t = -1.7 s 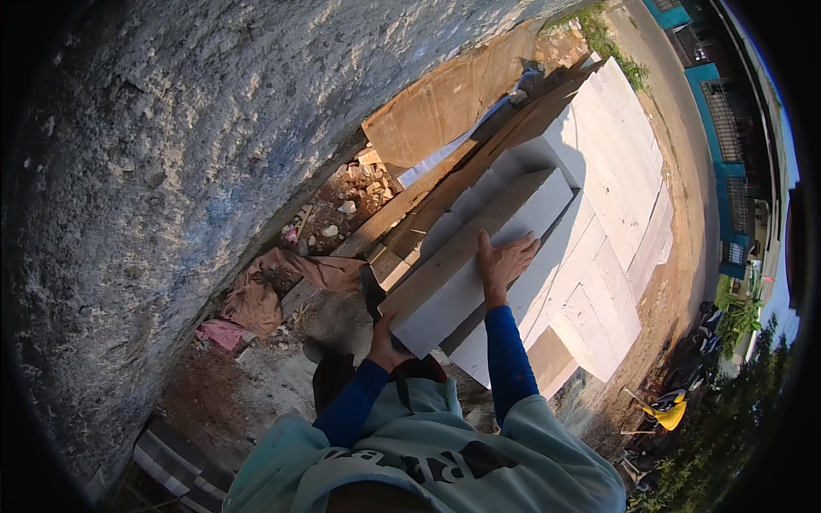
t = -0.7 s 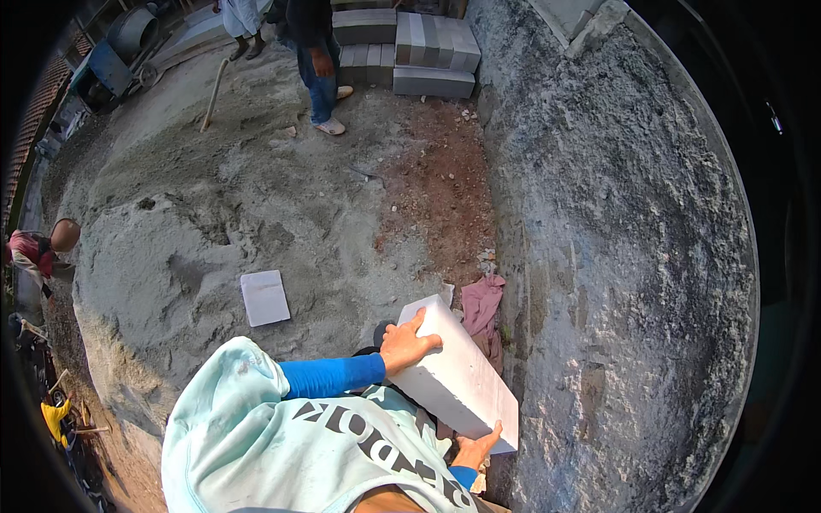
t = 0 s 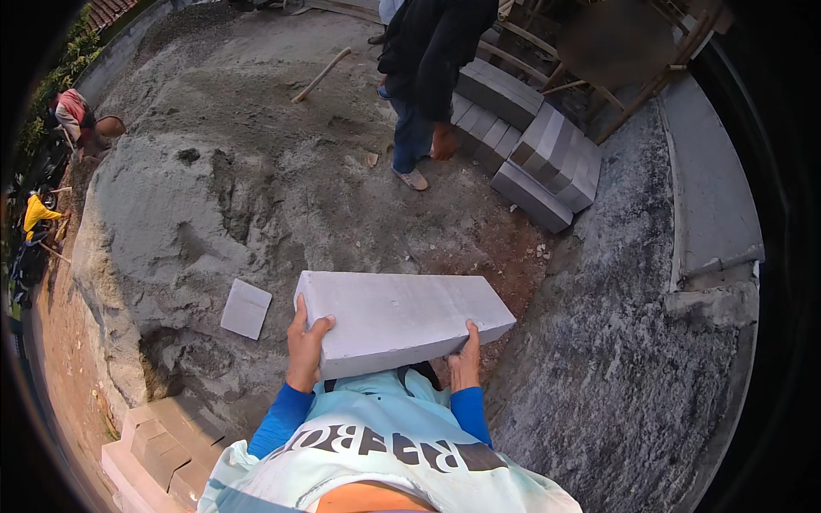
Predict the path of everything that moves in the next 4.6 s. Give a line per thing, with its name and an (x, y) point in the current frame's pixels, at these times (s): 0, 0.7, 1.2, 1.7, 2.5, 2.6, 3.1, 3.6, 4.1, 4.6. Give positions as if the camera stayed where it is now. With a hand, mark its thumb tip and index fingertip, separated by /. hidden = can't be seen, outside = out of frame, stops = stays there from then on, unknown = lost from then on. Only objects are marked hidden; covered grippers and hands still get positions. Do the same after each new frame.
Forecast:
white concrete block: (400, 321) (429, 215) (434, 165) hidden hidden hidden hidden hidden hidden hidden
white concrete block: hidden hidden hidden hidden outside outside outside outside outside (302, 502)
left hand: (330, 323)/(308, 298) (368, 219)/(345, 223) (405, 155)/(383, 176) (416, 153)/(416, 166) (338, 482)/(347, 478) (333, 507)/(341, 507) outside outside outside outside
right hand: (469, 324)/(464, 321) (477, 202)/(478, 213) (479, 128)/(475, 137) (414, 149)/(417, 145) (250, 321)/(260, 319) (252, 384)/(262, 380) (226, 498)/(250, 505) outside outside (248, 498)/(263, 501)

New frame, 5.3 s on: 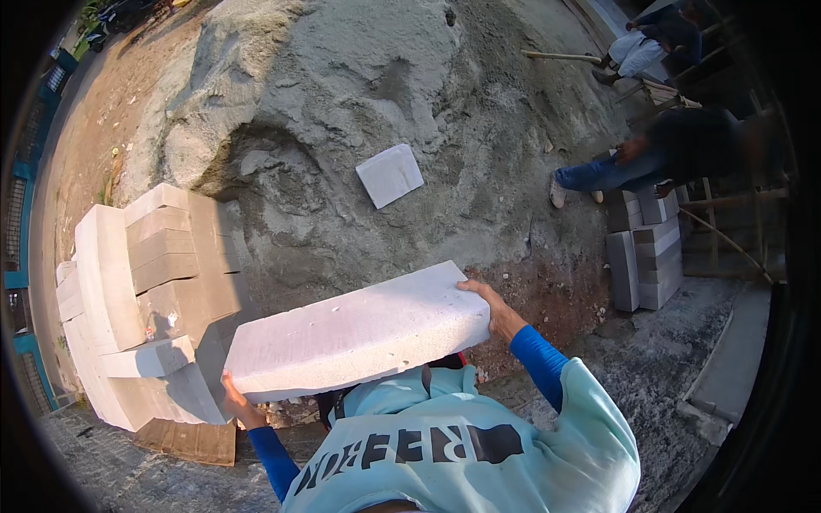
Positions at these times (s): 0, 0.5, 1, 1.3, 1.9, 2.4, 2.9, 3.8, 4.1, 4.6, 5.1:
white concrete block: (357, 333) (543, 237) (574, 211) (595, 196) hidden hidden hidden hidden hidden hidden hidden
white concrete block: (141, 360) (141, 360) (141, 360) (141, 360) (141, 360) (146, 353) (173, 367) (206, 362) (262, 359) (508, 264) (607, 229)
left hand: (222, 367)/(232, 365) (458, 192)/(453, 203) (552, 164)/(526, 178) (597, 151)/(569, 157) (213, 296)/(202, 323) (152, 336)/(147, 372) (205, 355)/(190, 389) (131, 365)/(142, 369) (180, 387)/(191, 384) (379, 227)/(383, 233) (529, 151)/(526, 158)
right hand: (460, 281)/(449, 289) (659, 243)/(645, 246) (597, 216)/(581, 222) (583, 211)/(572, 218) (430, 228)/(429, 226) (234, 347)/(240, 337) (247, 331)/(273, 344) (272, 335)/(273, 343) (362, 306)/(363, 309) (599, 277)/(581, 282) (665, 282)/(650, 284)

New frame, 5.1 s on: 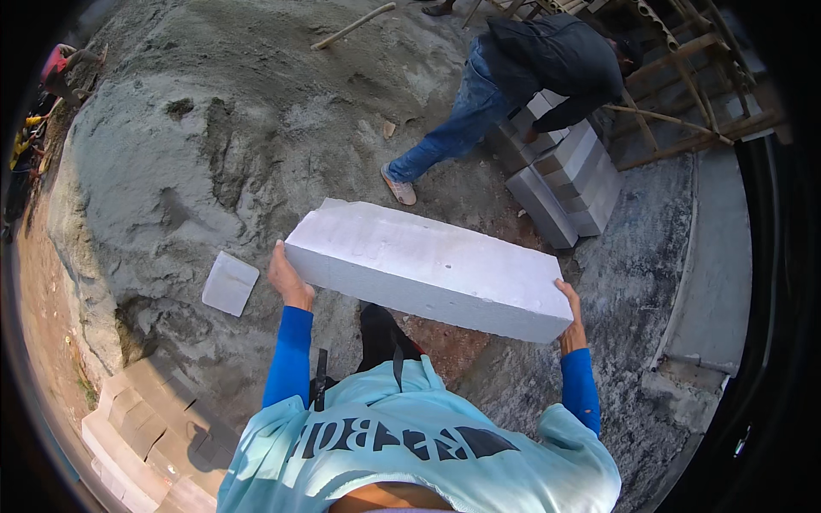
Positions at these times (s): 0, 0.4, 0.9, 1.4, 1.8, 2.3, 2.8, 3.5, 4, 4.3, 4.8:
white concrete block: (430, 267) (420, 311) (424, 312) (471, 219) (492, 173) hidden hidden hidden hidden hidden hidden
white concrete block: (130, 455) (130, 455) (130, 455) (130, 455) (130, 455) (130, 455) (130, 455) (130, 455) (130, 455) (134, 454) (153, 457)
left hand: (275, 246)/(287, 243) (275, 277)/(285, 276) (279, 282)/(290, 285) (348, 212)/(360, 231) (389, 159)/(391, 179) (348, 246)/(343, 245) (235, 490)/(240, 485) (202, 504)/(204, 501) (165, 502)/(179, 507) (163, 499)/(173, 502) (180, 506)/(187, 504)
right hand: (560, 282)/(545, 281) (539, 317)/(525, 318) (544, 310)/(533, 311) (583, 203)/(567, 207) (556, 157)/(542, 166) (414, 222)/(419, 228) (233, 268)/(244, 257) (115, 403)/(119, 395) (84, 409)/(87, 393) (85, 410)/(86, 390) (107, 405)/(115, 399)

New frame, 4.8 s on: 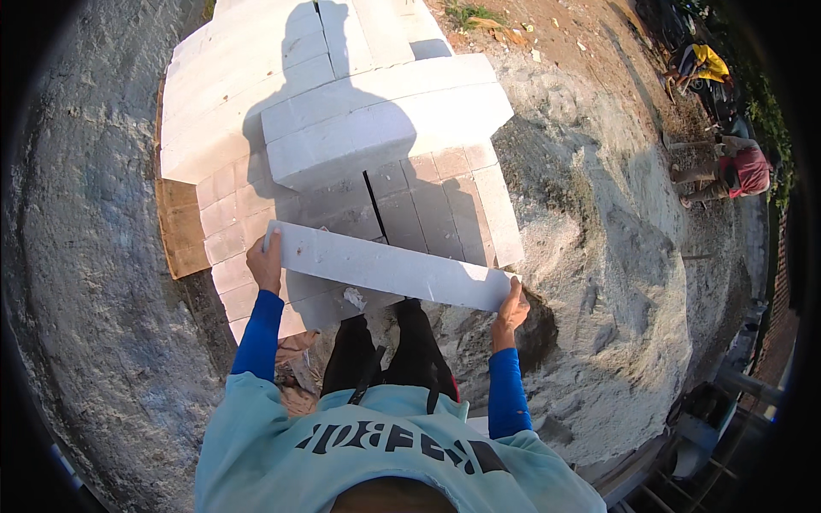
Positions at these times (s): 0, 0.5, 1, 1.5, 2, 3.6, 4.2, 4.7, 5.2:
white concrete block: (391, 267) (356, 301) (363, 345) (419, 493) outside hidden hidden hidden hidden
white concrete block: (391, 135) (391, 135) (391, 135) (391, 135) (391, 135) (391, 135) (396, 151) (440, 200) (441, 228)
left hand: (276, 232)/(276, 240) (235, 296)/(248, 305) (233, 321)/(247, 306) (410, 464)/(420, 441) outside (291, 196)/(275, 199) (304, 184)/(308, 197) (352, 280)/(375, 292) (363, 289)/(381, 284)
right hand: (516, 279)/(507, 287) (475, 247)/(478, 260) (480, 363)/(464, 353) outside outside (480, 403)/(488, 391) (455, 375)/(464, 372) (412, 203)/(482, 203) (425, 240)/(483, 246)

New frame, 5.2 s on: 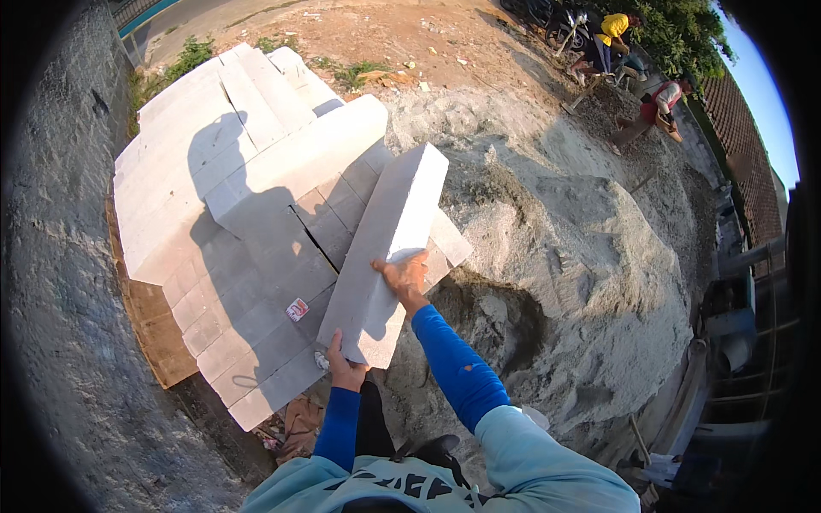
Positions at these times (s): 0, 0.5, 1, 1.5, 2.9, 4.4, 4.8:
white concrete block: (385, 250) (391, 320) (433, 416) outside outside outside outside
left hand: (338, 330)/(353, 323) (306, 407)/(322, 398) (270, 435)/(270, 420) (508, 503)/(503, 476) outside outside outside
right hand: (374, 264)/(429, 253) (378, 273)/(441, 268) (445, 381)/(452, 388) outside outside outside outside

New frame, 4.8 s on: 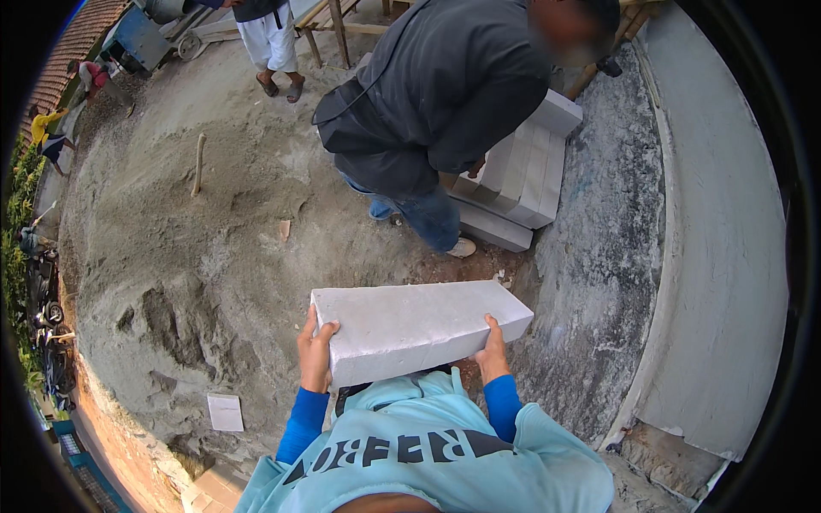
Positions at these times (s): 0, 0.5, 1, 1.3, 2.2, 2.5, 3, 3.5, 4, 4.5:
white concrete block: (417, 327) (408, 301) (413, 268) hidden hidden hidden hidden hidden hidden hidden
left hand: (335, 326)/(321, 306) (357, 309)/(332, 296) (349, 283)/(331, 288) (349, 330)/(352, 327) outside outside outside outside outside outside
right hand: (489, 313)/(485, 317) (511, 248)/(501, 257) (455, 232)/(467, 226) (361, 297)/(371, 278) (248, 461)/(246, 453) outside outside outside outside outside

